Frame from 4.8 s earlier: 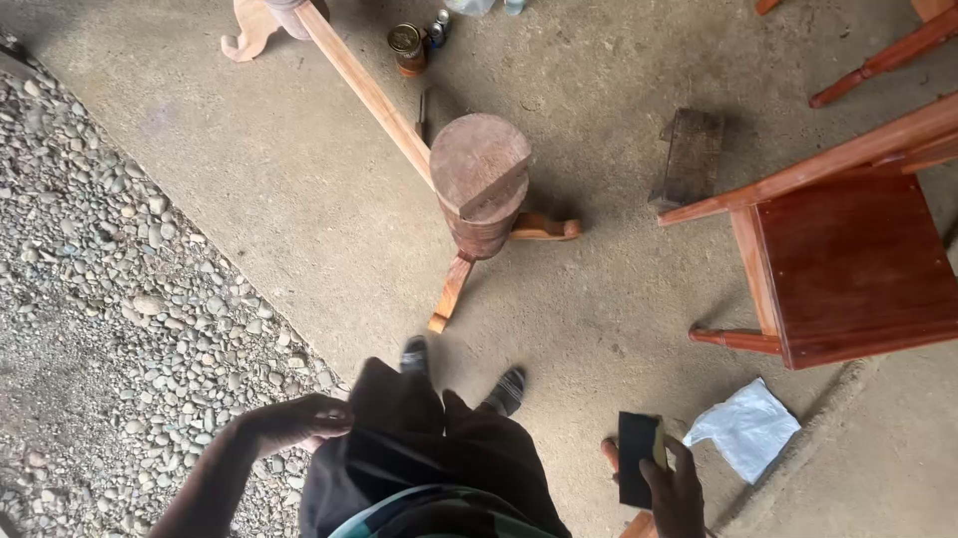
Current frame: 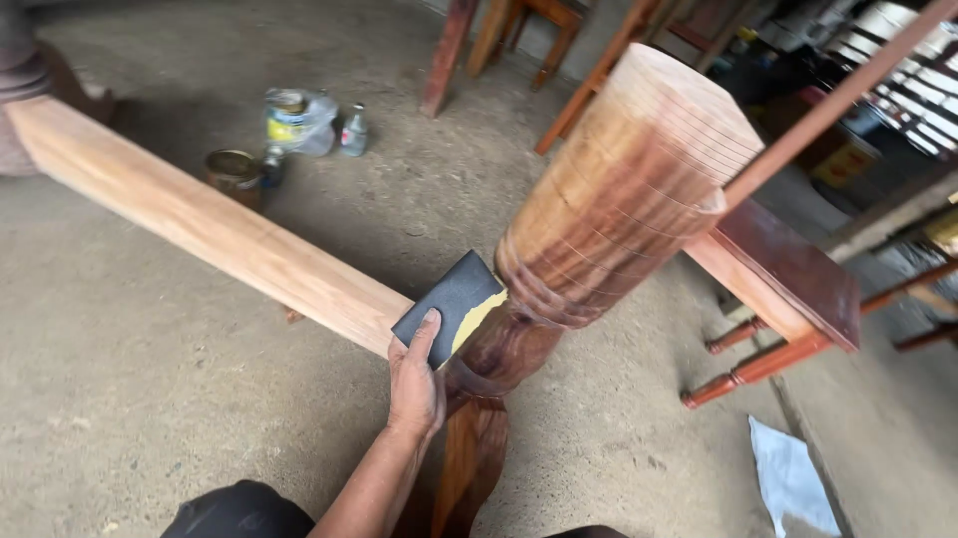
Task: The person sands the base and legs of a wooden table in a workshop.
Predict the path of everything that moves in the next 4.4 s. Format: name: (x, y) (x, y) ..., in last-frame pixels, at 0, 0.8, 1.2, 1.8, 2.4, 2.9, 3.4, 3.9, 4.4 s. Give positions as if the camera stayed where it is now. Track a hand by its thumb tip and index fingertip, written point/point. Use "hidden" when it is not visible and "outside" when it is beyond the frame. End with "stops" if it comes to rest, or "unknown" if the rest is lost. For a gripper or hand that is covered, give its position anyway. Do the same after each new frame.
black and yellow folded sandpaper: (451, 309) (649, 284) (561, 271) (631, 177) (581, 372) (569, 390) (571, 322) (605, 222) (596, 205)
left hand: (428, 313)/(437, 307) (531, 340)/(509, 319) (547, 363)/(492, 268) (547, 363)/(490, 273) (546, 340)/(558, 326) (547, 341)/(545, 331) (531, 383)/(489, 282) stops
right hand: (553, 516)/(580, 479) (634, 328)/(636, 294) (566, 309)/(551, 271) (599, 228)/(598, 202) (612, 373)/(602, 347) (586, 363)/(582, 332) (553, 329)/(519, 303) (610, 253)/(593, 232) (559, 316)/(543, 297)

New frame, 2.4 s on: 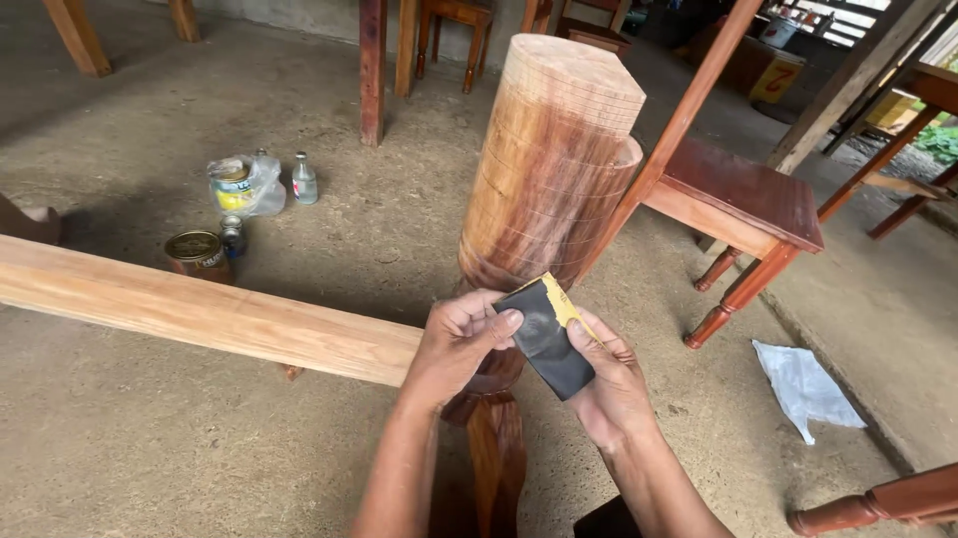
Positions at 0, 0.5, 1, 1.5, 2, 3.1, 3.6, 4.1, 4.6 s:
black and yellow folded sandpaper: (549, 335) (543, 354) (534, 294) (527, 196) (519, 184) (529, 261) (529, 234) (539, 191) (572, 295)
left hand: (508, 315)/(517, 300) (511, 317)/(508, 308) (519, 362)/(453, 281) (516, 362)/(449, 280) (518, 363)/(456, 284) (512, 362)/(449, 283) (517, 360)/(449, 283) (519, 366)/(448, 288) (462, 286)/(440, 261)
right hand: (578, 327)/(564, 308) (549, 325)/(539, 299) (522, 307)/(482, 291) (540, 222)/(519, 208) (519, 292)/(498, 279) (517, 271)/(494, 254) (502, 241)/(491, 222) (505, 218)/(488, 201) (559, 307)/(560, 284)

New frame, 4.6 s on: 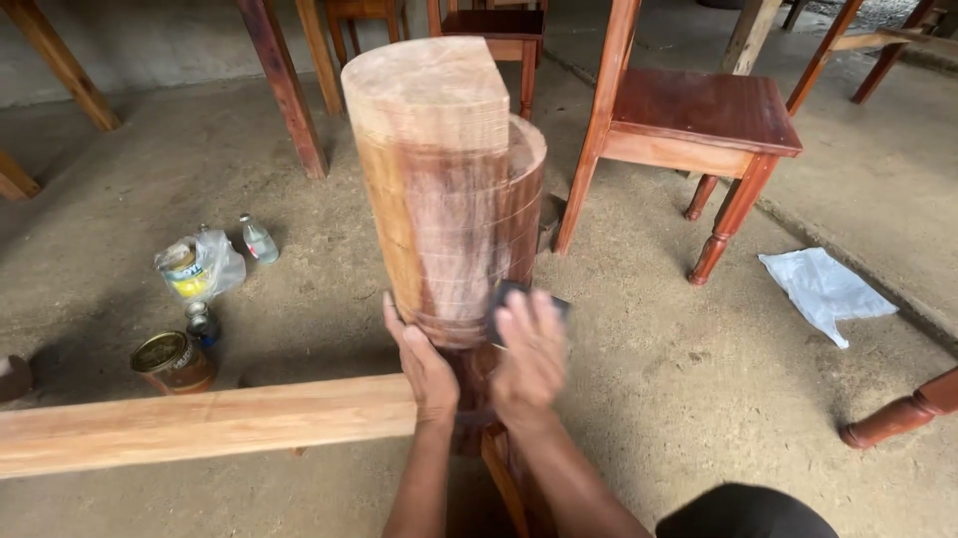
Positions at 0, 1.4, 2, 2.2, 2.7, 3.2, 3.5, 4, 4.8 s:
black and yellow folded sandpaper: (527, 314) (498, 218) (504, 291) (506, 268) (492, 212) (452, 178) (440, 314) (429, 260) (455, 313)
left hand: (416, 331)/(392, 304) (416, 334)/(405, 302) (414, 334)/(406, 302) (417, 329)/(405, 298) (416, 334)/(404, 301) (456, 355)/(394, 320) (500, 365)/(399, 314) stops
right hand: (518, 330)/(510, 307) (488, 248)/(469, 237) (499, 301)/(483, 289) (505, 277)/(489, 263) (484, 248)/(465, 235) (433, 221)/(380, 234) (447, 293)/(393, 303) (433, 264)/(377, 273) (443, 320)/(414, 316)

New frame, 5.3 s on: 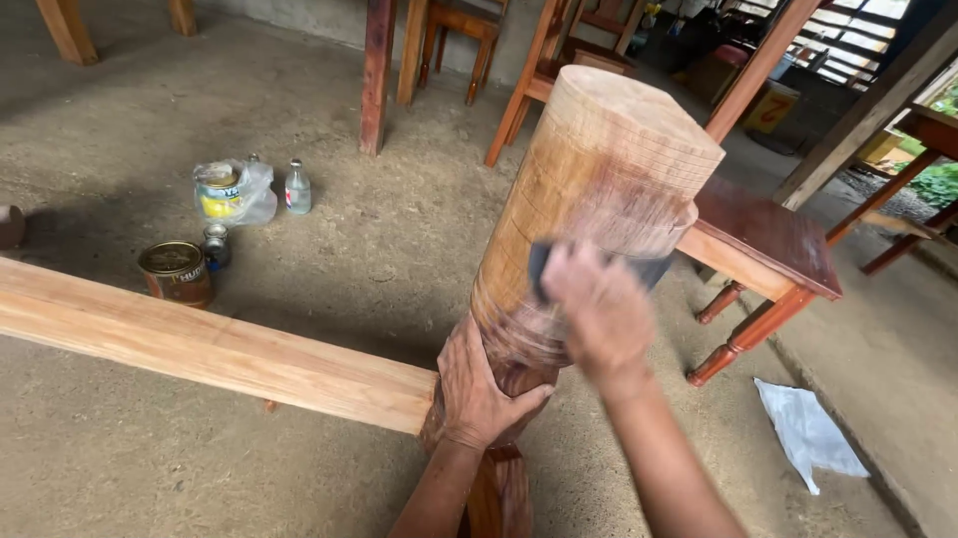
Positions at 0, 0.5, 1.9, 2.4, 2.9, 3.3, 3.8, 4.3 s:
black and yellow folded sandpaper: (599, 272) (582, 215) (502, 258) (497, 270) (522, 323) (518, 325) (500, 331) (496, 317)
left hand: (549, 391)/(467, 311) (542, 393)/(466, 312) (535, 398)/(469, 317) (536, 397)/(469, 318) (535, 389)/(469, 316) (530, 388)/(466, 316) stops
right hand: (568, 276)/(551, 256) (568, 247)/(507, 214) (482, 312)/(472, 277) (487, 320)/(471, 286) (497, 351)/(475, 314) (493, 351)/(471, 316) (479, 361)/(455, 320) (480, 343)/(457, 309)

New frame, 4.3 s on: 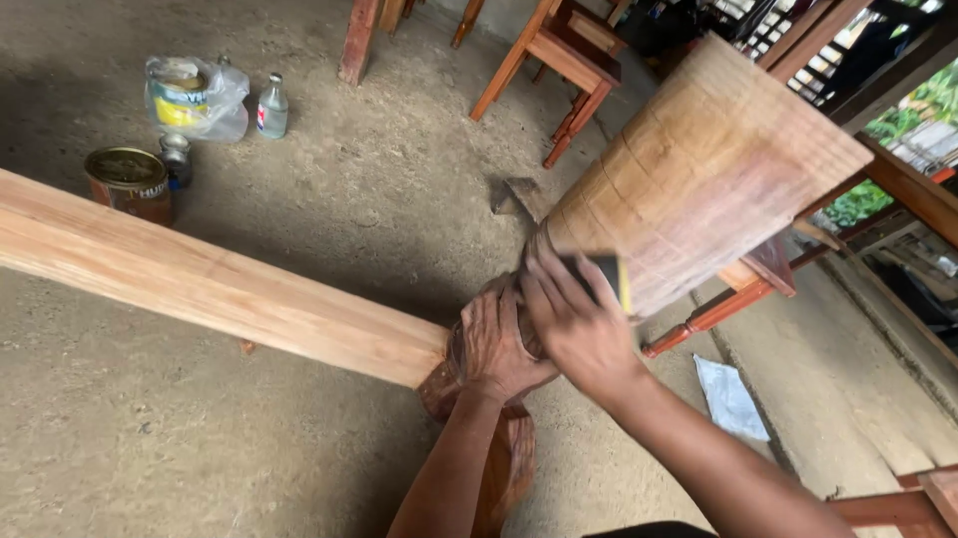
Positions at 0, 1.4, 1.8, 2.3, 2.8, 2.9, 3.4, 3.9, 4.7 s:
black and yellow folded sandpaper: (578, 281) (585, 291) (569, 287) (544, 249) (591, 323) (644, 361) (616, 330) (596, 303) (647, 307)
right hand: (556, 306)/(536, 268) (561, 309)/(535, 262) (555, 311)/(521, 276) (549, 306)/(520, 277) (582, 351)/(548, 312) (620, 373)/(581, 334) (594, 347)/(562, 323) (575, 328)/(553, 299) (611, 323)/(605, 294)

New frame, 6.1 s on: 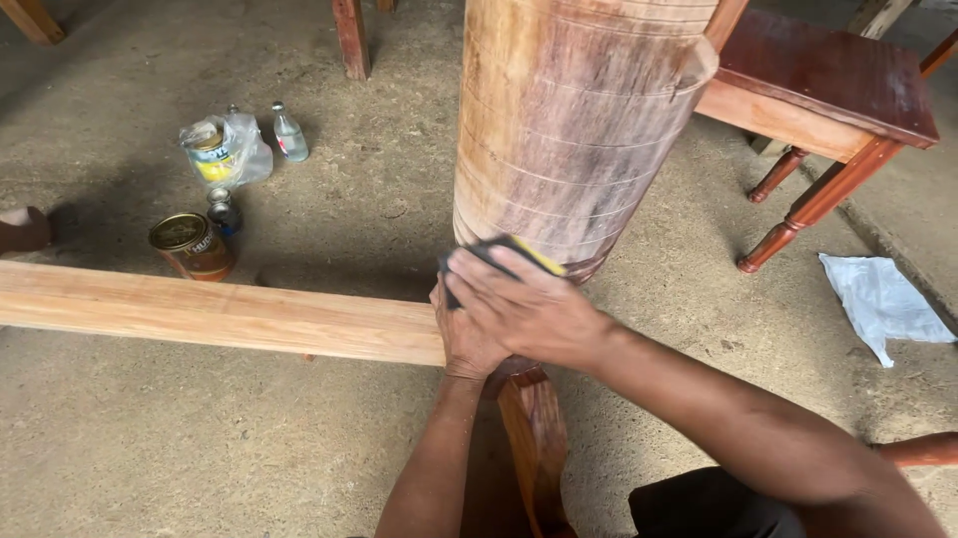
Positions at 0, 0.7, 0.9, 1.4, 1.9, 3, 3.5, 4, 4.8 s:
black and yellow folded sandpaper: (497, 266) (750, 257) (657, 216) (650, 158) (670, 131) (684, 117) (709, 81) (741, 95) (724, 29)
left hand: (532, 307)/(476, 253) (556, 324)/(470, 251) (552, 315)/(467, 246) (509, 307)/(480, 284) (512, 302)/(486, 280) (541, 291)/(487, 244) (536, 295)/(488, 252) (534, 292)/(501, 263) (527, 294)/(498, 266)
right hand: (504, 296)/(458, 277) (725, 286)/(733, 253) (666, 236)/(679, 199) (649, 198)/(658, 163) (665, 174)/(670, 139) (679, 158)/(683, 125) (698, 151)/(707, 103) (749, 120)/(755, 81) (713, 107)/(729, 44)

